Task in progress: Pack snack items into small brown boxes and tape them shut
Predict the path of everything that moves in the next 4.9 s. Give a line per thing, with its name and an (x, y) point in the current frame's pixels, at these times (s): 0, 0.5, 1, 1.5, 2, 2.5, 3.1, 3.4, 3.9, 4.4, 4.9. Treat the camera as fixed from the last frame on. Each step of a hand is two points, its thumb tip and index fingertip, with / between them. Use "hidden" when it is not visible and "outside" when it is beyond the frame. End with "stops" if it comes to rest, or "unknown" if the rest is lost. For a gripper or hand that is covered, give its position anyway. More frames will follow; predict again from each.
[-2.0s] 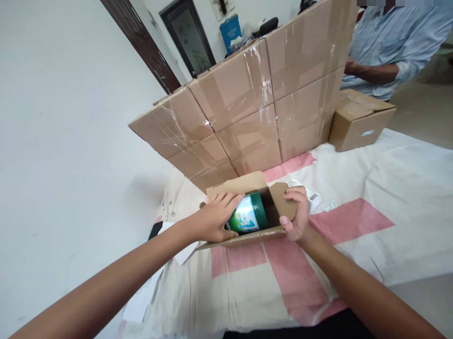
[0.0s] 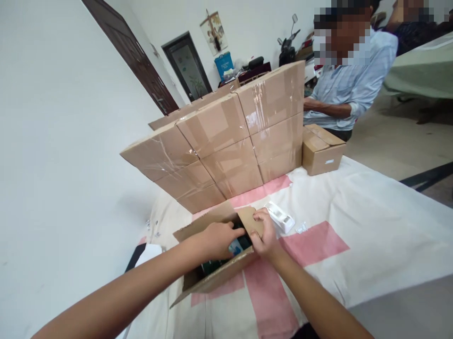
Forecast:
green snack canister: (232, 250) (224, 248) (224, 249) (223, 249) (227, 245) (226, 246) (232, 242) (229, 245) (230, 247) (225, 258) (212, 249)
small brown cardboard box: (218, 261) (218, 251) (220, 250) (220, 252) (222, 252) (219, 254) (223, 249) (220, 249) (222, 247) (219, 256) (210, 261)
left hand: (232, 256)/(245, 234) (209, 252)/(205, 240) (195, 250)/(200, 241) (193, 254)/(194, 243) (204, 243)/(200, 234) (199, 247)/(196, 234) (212, 258)/(219, 244) (208, 256)/(240, 253) (206, 254)/(244, 256) (220, 265)/(249, 255) (145, 302)/(155, 265)
right hand: (253, 231)/(253, 220) (251, 231)/(250, 220) (253, 230)/(251, 221) (253, 229)/(252, 221) (256, 228)/(257, 218) (258, 228)/(258, 220) (257, 225)/(258, 218) (257, 224)/(259, 217) (258, 226)/(256, 220) (255, 227)/(254, 219) (249, 249)/(230, 244)

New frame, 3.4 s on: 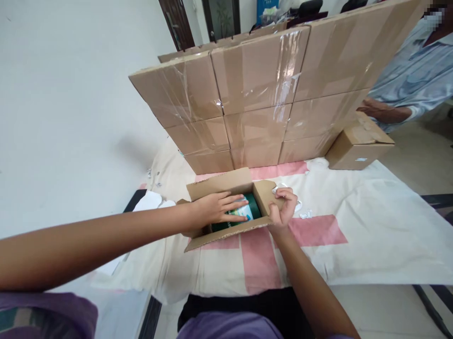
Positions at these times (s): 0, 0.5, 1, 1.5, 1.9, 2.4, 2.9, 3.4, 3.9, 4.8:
green snack canister: (237, 213) (238, 215) (230, 223) (220, 212) (220, 212) hidden hidden hidden hidden hidden
small brown cardboard box: (226, 214) (231, 210) (228, 219) (215, 221) (211, 213) (211, 212) (217, 204) (217, 206) (211, 204) (211, 204)
left hand: (215, 218)/(247, 222) (213, 216)/(252, 226) (226, 228)/(256, 226) (156, 243)/(165, 213) (193, 220)/(171, 196) (212, 228)/(209, 207) (208, 212)/(211, 199) (219, 217)/(224, 207) (306, 217)/(297, 186) (298, 210)/(292, 184)
right hand: (273, 201)/(279, 196) (274, 204)/(276, 198) (270, 203)/(272, 196) (267, 223)/(241, 213) (248, 210)/(251, 183) (246, 213)/(237, 202) (302, 197)/(292, 196) (295, 191)/(296, 198) (291, 205)/(293, 206) (293, 210)/(302, 222)

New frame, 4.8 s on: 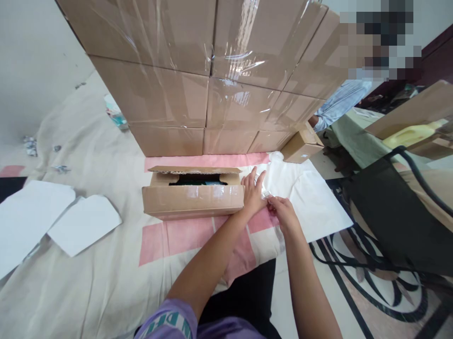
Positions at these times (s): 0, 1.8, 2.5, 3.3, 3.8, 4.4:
piece of clear tape: (266, 196) (283, 217) (174, 183) (177, 178) (177, 177) (179, 181)
left hand: (267, 196)/(265, 172) (287, 211)/(288, 216) (175, 182)/(172, 190) (178, 173)/(178, 168) (181, 176)/(178, 169) (181, 181)/(180, 167)
right hand: (266, 196)/(272, 206) (267, 206)/(276, 194) (232, 192)/(223, 187) stops

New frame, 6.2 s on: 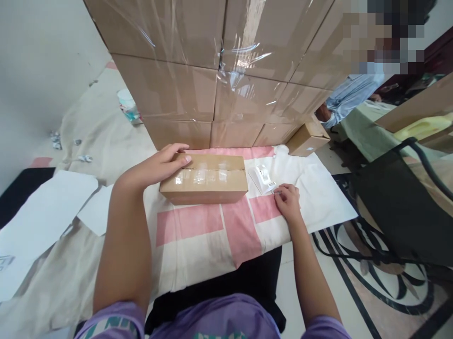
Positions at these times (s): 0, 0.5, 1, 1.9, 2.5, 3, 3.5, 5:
small white paper with cut corners: (96, 210) (96, 210) (96, 210) (96, 210) (96, 210) (96, 210) (96, 210) (138, 204)
white printed paper sheet: (57, 202) (57, 202) (57, 202) (57, 202) (57, 202) (57, 202) (57, 202) outside
piece of clear tape: (276, 190) (281, 190) (288, 189) (284, 193) (285, 193) (289, 190) hidden hidden
left hand: (191, 157)/(190, 148) (191, 158)/(189, 150) (270, 206)/(272, 208) (284, 192)/(283, 195) (284, 193)/(283, 194) (287, 196)/(288, 194) (166, 227)/(164, 230) outside/(6, 258)
right hand: (277, 194)/(274, 192) (280, 191)/(281, 191) (285, 192)/(289, 184) (285, 195)/(288, 189) (285, 193)/(283, 195) (290, 191)/(288, 187) unknown

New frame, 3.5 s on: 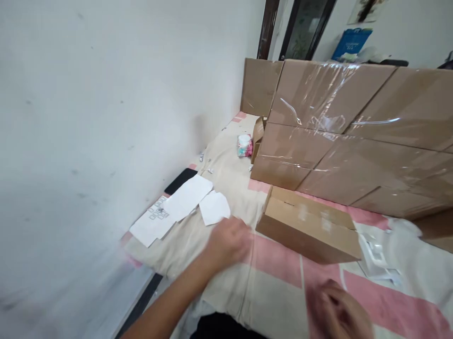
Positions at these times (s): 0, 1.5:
small white paper with cut corners: (214, 207) (232, 216)
white printed paper sheet: (189, 196) (165, 188)
left hand: (255, 248)/(250, 250) (168, 207)/(170, 214)

